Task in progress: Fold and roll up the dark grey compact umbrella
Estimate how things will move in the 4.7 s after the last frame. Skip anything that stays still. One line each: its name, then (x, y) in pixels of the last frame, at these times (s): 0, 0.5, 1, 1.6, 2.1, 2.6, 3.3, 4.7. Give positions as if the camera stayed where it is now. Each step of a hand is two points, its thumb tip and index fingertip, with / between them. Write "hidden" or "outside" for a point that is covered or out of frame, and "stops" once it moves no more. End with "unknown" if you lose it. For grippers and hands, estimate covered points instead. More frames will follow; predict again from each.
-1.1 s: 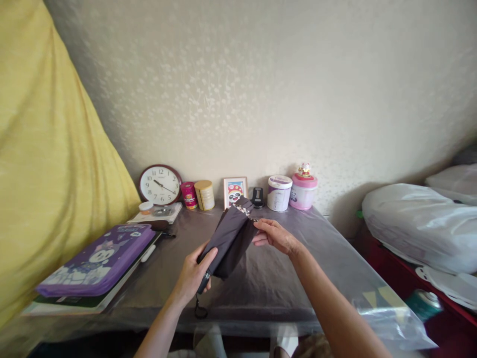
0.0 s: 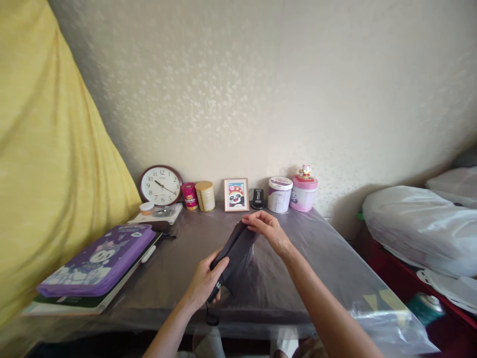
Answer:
dark grey compact umbrella: (233, 254) (234, 257) (238, 259) (238, 248) (236, 246) (230, 244) (231, 251) (240, 254)
left hand: (229, 257)/(228, 248) (225, 259)/(228, 251) (235, 268)/(236, 265) (229, 259)/(227, 268) (225, 256)/(221, 267) (223, 254)/(222, 257) (225, 264)/(219, 246) unknown
right hand: (250, 221)/(248, 221) (246, 243)/(233, 233) (243, 237)/(239, 238) (269, 219)/(268, 204) (257, 237)/(250, 235) (254, 237)/(260, 245) (246, 231)/(247, 237) (247, 229)/(248, 234)

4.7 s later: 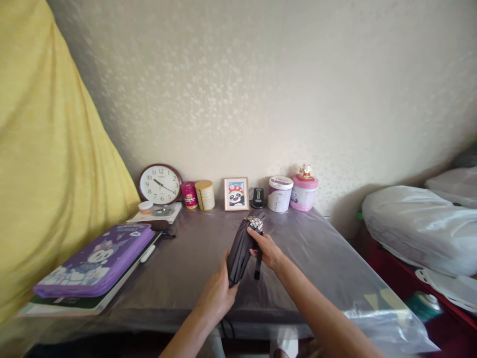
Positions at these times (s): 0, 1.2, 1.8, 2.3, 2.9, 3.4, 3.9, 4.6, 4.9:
dark grey compact umbrella: (241, 254) (242, 257) (240, 260) (229, 267) (230, 265) (226, 263) (226, 262) (233, 266) (234, 267)
right hand: (248, 228)/(248, 233) (252, 225)/(249, 232) (248, 228)/(246, 235) (252, 247)/(246, 245) (257, 243)/(251, 235) (260, 236)/(258, 235) (258, 235)/(256, 235) (243, 246)/(242, 251) (241, 247)/(241, 253)

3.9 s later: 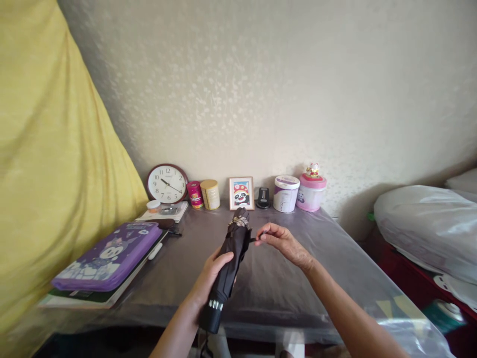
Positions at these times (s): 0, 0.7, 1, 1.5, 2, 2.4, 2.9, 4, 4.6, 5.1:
dark grey compact umbrella: (230, 263) (237, 266) (238, 268) (238, 268) (240, 266) (250, 271) (257, 266) (251, 259) (249, 253) (244, 248)
left hand: (233, 253)/(236, 255) (242, 267)/(237, 243) (243, 270)/(237, 244) (243, 270)/(234, 244) (246, 266)/(237, 244) (260, 276)/(258, 276) (263, 281)/(256, 265) (256, 274)/(251, 268) (253, 266)/(248, 263) (247, 264)/(240, 252)
right hand: (263, 236)/(261, 236) (247, 247)/(246, 251) (245, 248)/(245, 254) (244, 248)/(247, 247) (255, 228)/(255, 229) (261, 220)/(257, 226) (272, 216)/(267, 222) (257, 230)/(269, 217) (272, 220)/(267, 221) (256, 230)/(253, 230)

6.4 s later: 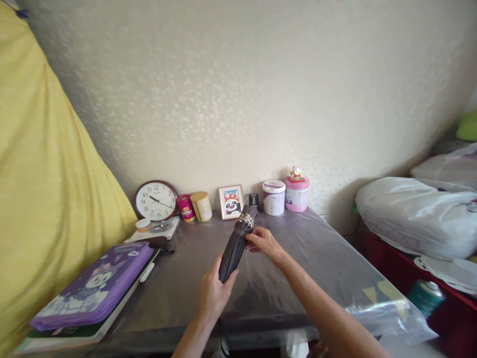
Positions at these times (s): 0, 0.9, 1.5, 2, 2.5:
dark grey compact umbrella: (234, 253) (234, 243) (256, 238) (274, 238) (254, 228)
left hand: (234, 268)/(226, 252) (239, 256)/(231, 247) (261, 249)/(254, 247) (275, 265)/(272, 266) (228, 245)/(231, 227)
right hand: (246, 235)/(250, 239) (251, 225)/(254, 229) (262, 223)/(258, 224) (279, 218)/(273, 223) (284, 253)/(281, 251)

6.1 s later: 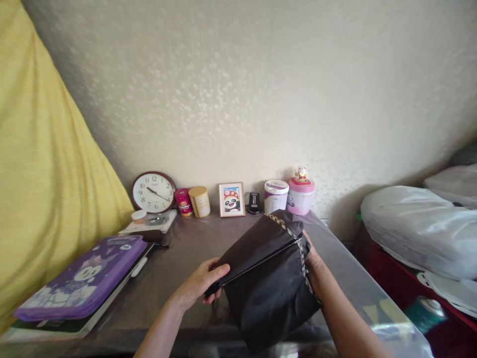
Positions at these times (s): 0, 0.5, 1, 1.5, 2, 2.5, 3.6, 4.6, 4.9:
dark grey compact umbrella: (262, 271) (234, 233) (257, 238) (244, 237) (231, 237) (246, 254) (249, 266) (261, 279) (245, 258)
left hand: (229, 265)/(229, 275) (218, 249)/(214, 252) (238, 268)/(226, 261) (217, 268)/(219, 257) (208, 262)/(209, 256) (214, 268)/(218, 260) (216, 278)/(221, 266) (222, 290)/(229, 284) (211, 277)/(218, 271)
right hand: (286, 227)/(282, 220) (279, 219)/(272, 224) (283, 220)/(278, 217) (278, 228)/(275, 224) (280, 229)/(280, 228) (275, 224)/(279, 212) (270, 237)/(269, 222) (268, 221)/(268, 219) (287, 226)/(288, 235)

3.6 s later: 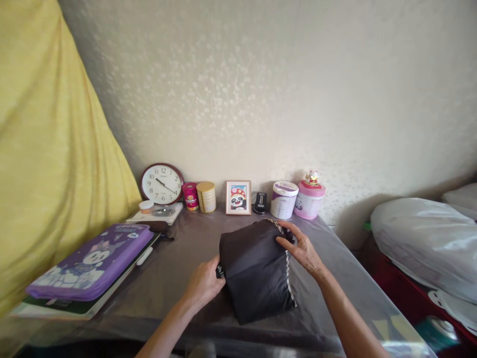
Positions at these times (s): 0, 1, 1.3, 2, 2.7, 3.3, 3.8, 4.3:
dark grey compact umbrella: (256, 266) (268, 281) (253, 258) (247, 256) (254, 271) (252, 275) (248, 278) (246, 279)
left hand: (221, 276)/(226, 264) (228, 289)/(235, 283) (218, 274)/(224, 269) (212, 273)/(217, 268) (222, 285)/(231, 274) (220, 292)/(225, 285) (221, 296)/(223, 287) (228, 271)/(226, 287)
right hand: (280, 239)/(279, 223) (278, 223)/(278, 221) (298, 229)/(297, 238) (288, 262)/(281, 246) (280, 228)/(279, 227) (254, 218)/(256, 220) (244, 234)/(244, 229) (245, 243)/(240, 235)

